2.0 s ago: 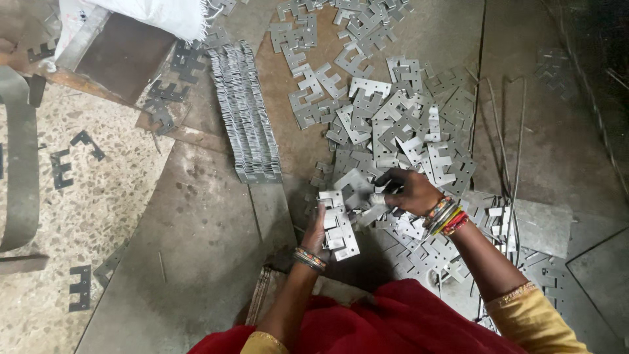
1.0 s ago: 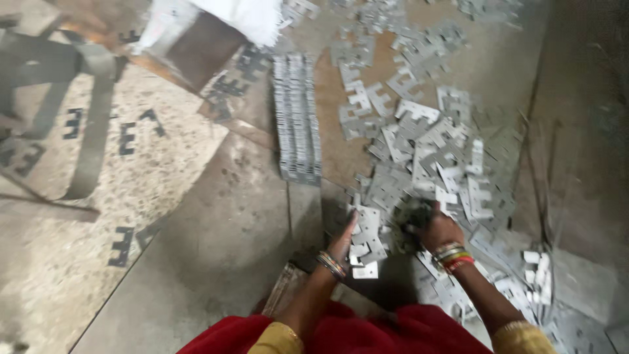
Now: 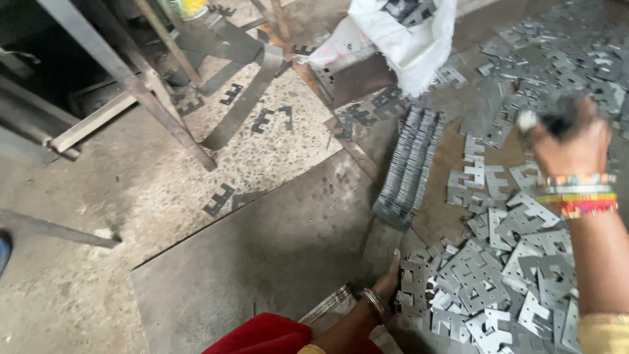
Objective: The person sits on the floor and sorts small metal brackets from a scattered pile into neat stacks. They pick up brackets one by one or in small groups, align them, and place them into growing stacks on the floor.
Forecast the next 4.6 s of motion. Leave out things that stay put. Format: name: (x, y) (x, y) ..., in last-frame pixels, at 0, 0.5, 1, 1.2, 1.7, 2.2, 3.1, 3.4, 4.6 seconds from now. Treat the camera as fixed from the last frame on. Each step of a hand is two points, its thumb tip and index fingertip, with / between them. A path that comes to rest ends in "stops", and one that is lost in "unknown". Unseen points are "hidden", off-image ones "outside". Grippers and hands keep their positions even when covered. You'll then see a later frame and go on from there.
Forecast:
thick stack of E-shaped metal plates: (415, 291) (425, 286) (447, 290) (443, 296) (448, 308) (455, 309) (424, 280) stops
E-shaped metal plate: hidden hidden hidden (491, 324) (522, 319) (509, 304) hidden hidden hidden
left hand: (394, 252)/(422, 274) (415, 246)/(441, 267) (438, 248)/(463, 272) (438, 257)/(458, 282) (456, 283)/(458, 293) (452, 277)/(467, 295) (417, 254)/(435, 262) (416, 256)/(433, 266) (413, 260)/(428, 269)
right hand: (547, 114)/(576, 91) (573, 315)/(580, 303) (497, 343)/(506, 349) (498, 348)/(503, 344) (541, 333)/(540, 322) (519, 316)/(516, 307) (494, 288)/(478, 257) (493, 306)/(484, 275) (490, 267)/(476, 257)

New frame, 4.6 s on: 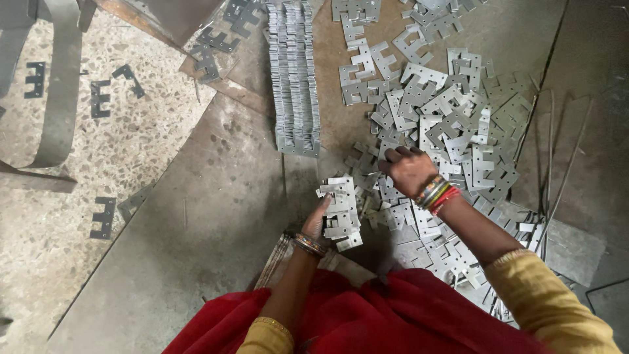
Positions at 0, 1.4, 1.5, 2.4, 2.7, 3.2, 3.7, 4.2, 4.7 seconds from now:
thick stack of E-shaped metal plates: (341, 211) (347, 218) (345, 218) (327, 209) (326, 209) (326, 210) (338, 210) (354, 216) (359, 218)
E-shaped metal plate: hidden hidden hidden hidden (360, 188) (353, 191) (336, 206) hidden hidden
E-shaped metal plate: hidden hidden hidden hidden hidden hidden (393, 217) (388, 216) (368, 217)
left hand: (327, 197)/(344, 196) (340, 204)/(352, 203) (337, 206)/(350, 203) (312, 195)/(330, 193) (313, 195)/(330, 193) (304, 193)/(325, 187) (315, 188)/(337, 189) (350, 205)/(361, 203) (340, 197)/(359, 198)
right hand: (395, 171)/(380, 166) (404, 160)/(397, 143) (405, 164)/(397, 142) (380, 178)/(373, 161) (364, 194)/(363, 173) (382, 190)/(375, 171) (423, 222)/(431, 219) (407, 222)/(391, 202) (425, 214)/(426, 199)

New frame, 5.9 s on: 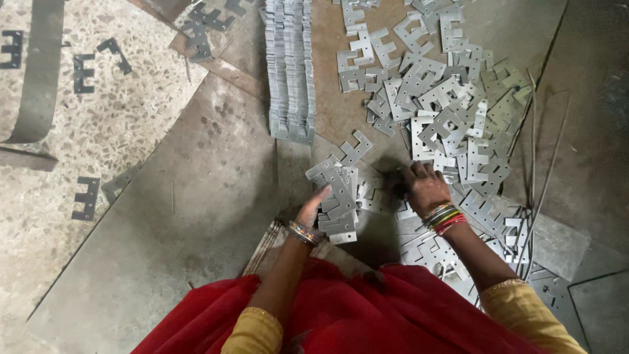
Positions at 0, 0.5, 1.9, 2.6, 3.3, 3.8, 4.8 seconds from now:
thick stack of E-shaped metal plates: (337, 202) (338, 203) (315, 199) (308, 200) (305, 198) (321, 188) (317, 175)
E-shaped metal plate: hidden hidden hidden (351, 185) (361, 189) (327, 188) hidden
left hand: (327, 190)/(339, 188) (328, 189)/(341, 187) (296, 191)/(323, 185) (288, 188)/(318, 184) (292, 188)/(316, 182) (312, 184)/(325, 182) (304, 197)/(312, 151)
right hand: (405, 192)/(402, 167) (397, 196)/(418, 178) (363, 199)/(357, 176) (368, 193)/(369, 193) (385, 193)/(383, 173) (344, 190)/(332, 177) (322, 192)/(342, 160)

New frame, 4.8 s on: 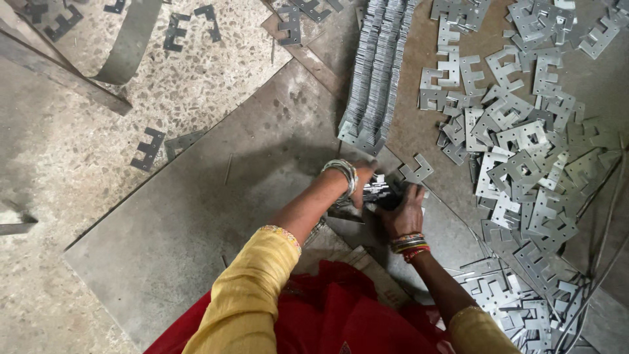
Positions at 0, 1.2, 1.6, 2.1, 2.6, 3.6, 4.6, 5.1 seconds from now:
thick stack of E-shaped metal plates: (375, 190) (359, 189) (351, 187) (369, 183) (359, 173) (361, 149) (357, 152) (360, 144)
left hand: (355, 208)/(374, 165) (348, 160)/(346, 153) (334, 159)/(341, 157) (332, 149)/(355, 151) (326, 138)/(353, 137) (356, 165)/(321, 101) (354, 177)/(323, 119) (356, 179)/(332, 118)
right hand: (377, 208)/(406, 183) (355, 210)/(383, 163) (356, 211)/(379, 164) (372, 210)/(399, 166) (365, 207)/(392, 160) (370, 175)/(413, 130) (364, 179)/(392, 139) (365, 179)/(392, 142)

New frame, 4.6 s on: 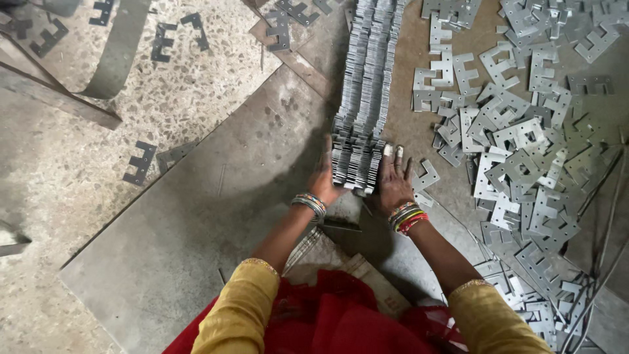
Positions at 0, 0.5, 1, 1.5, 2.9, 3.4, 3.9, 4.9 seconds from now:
small stack of E-shaped metal plates: hidden hidden hidden hidden (437, 189) (430, 181) (448, 230) (451, 219)
left hand: (353, 188)/(320, 132) (355, 190)/(328, 129) (347, 139)/(322, 118) (351, 196)/(317, 139) (439, 209)/(431, 174) (434, 191)/(426, 172) (445, 199)/(454, 211) (453, 195)/(463, 198)
right hand: (363, 190)/(390, 148) (364, 190)/(390, 151) (358, 188)/(388, 134) (361, 200)/(395, 162) (480, 256)/(486, 247) (436, 243)/(452, 232) (515, 198)/(536, 199) (504, 204)/(520, 190)

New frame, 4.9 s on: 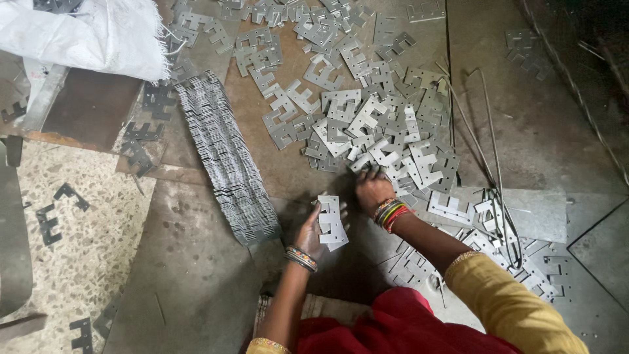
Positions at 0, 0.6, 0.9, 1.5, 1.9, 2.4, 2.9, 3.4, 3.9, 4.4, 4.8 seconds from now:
E-shaped metal plate: hidden hidden hidden (390, 186) (385, 185) (364, 206) (323, 225) hidden hidden hidden hidden
E-shaped metal plate: hidden hidden hidden hidden hidden hidden hidden (413, 161) (382, 198) (341, 227) hidden
left hand: (318, 205)/(332, 199) (320, 203)/(335, 197) (319, 207)/(334, 208) (305, 206)/(333, 202) (303, 207)/(334, 201) (300, 206)/(324, 195) (294, 208)/(319, 200) (310, 202)/(337, 203) (323, 203)/(339, 204) (313, 203)/(340, 201) (310, 203)/(339, 200)
right hand: (363, 183)/(366, 166) (388, 179)/(385, 155) (379, 201)/(375, 181) (394, 176)/(382, 164) (374, 197)/(393, 186) (381, 204)/(379, 193) (362, 162)/(369, 153) (402, 166)/(416, 149) (398, 193)/(394, 183) (405, 198)/(402, 188) (380, 203)/(373, 180)

